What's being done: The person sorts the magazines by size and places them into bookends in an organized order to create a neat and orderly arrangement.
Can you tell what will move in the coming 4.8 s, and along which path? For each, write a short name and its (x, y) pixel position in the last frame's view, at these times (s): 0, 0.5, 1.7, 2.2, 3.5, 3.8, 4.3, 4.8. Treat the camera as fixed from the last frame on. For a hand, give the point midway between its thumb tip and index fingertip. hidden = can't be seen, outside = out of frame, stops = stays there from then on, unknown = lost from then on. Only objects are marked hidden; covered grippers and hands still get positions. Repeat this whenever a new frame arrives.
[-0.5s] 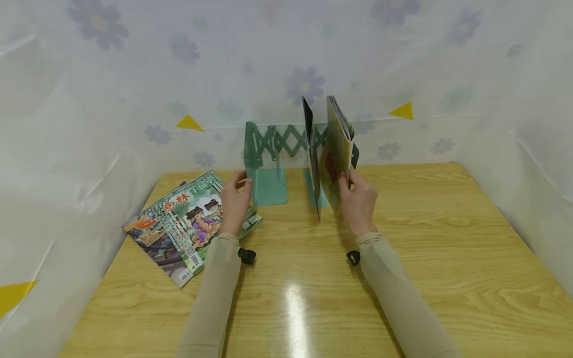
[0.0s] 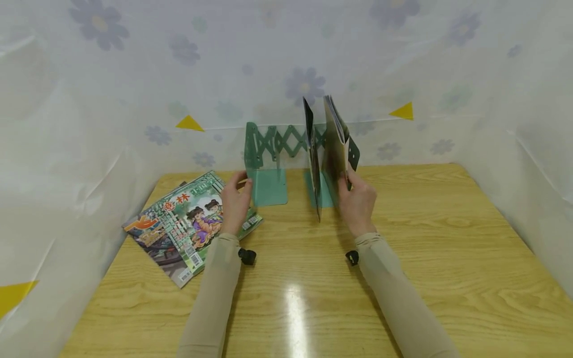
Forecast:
magazine with blue illustrated front and yellow back: (335, 149) (328, 147) (328, 147) (326, 148) (312, 154) stops
right hand: (345, 167) (336, 165) (337, 166) (335, 165) (321, 171) (319, 174) stops

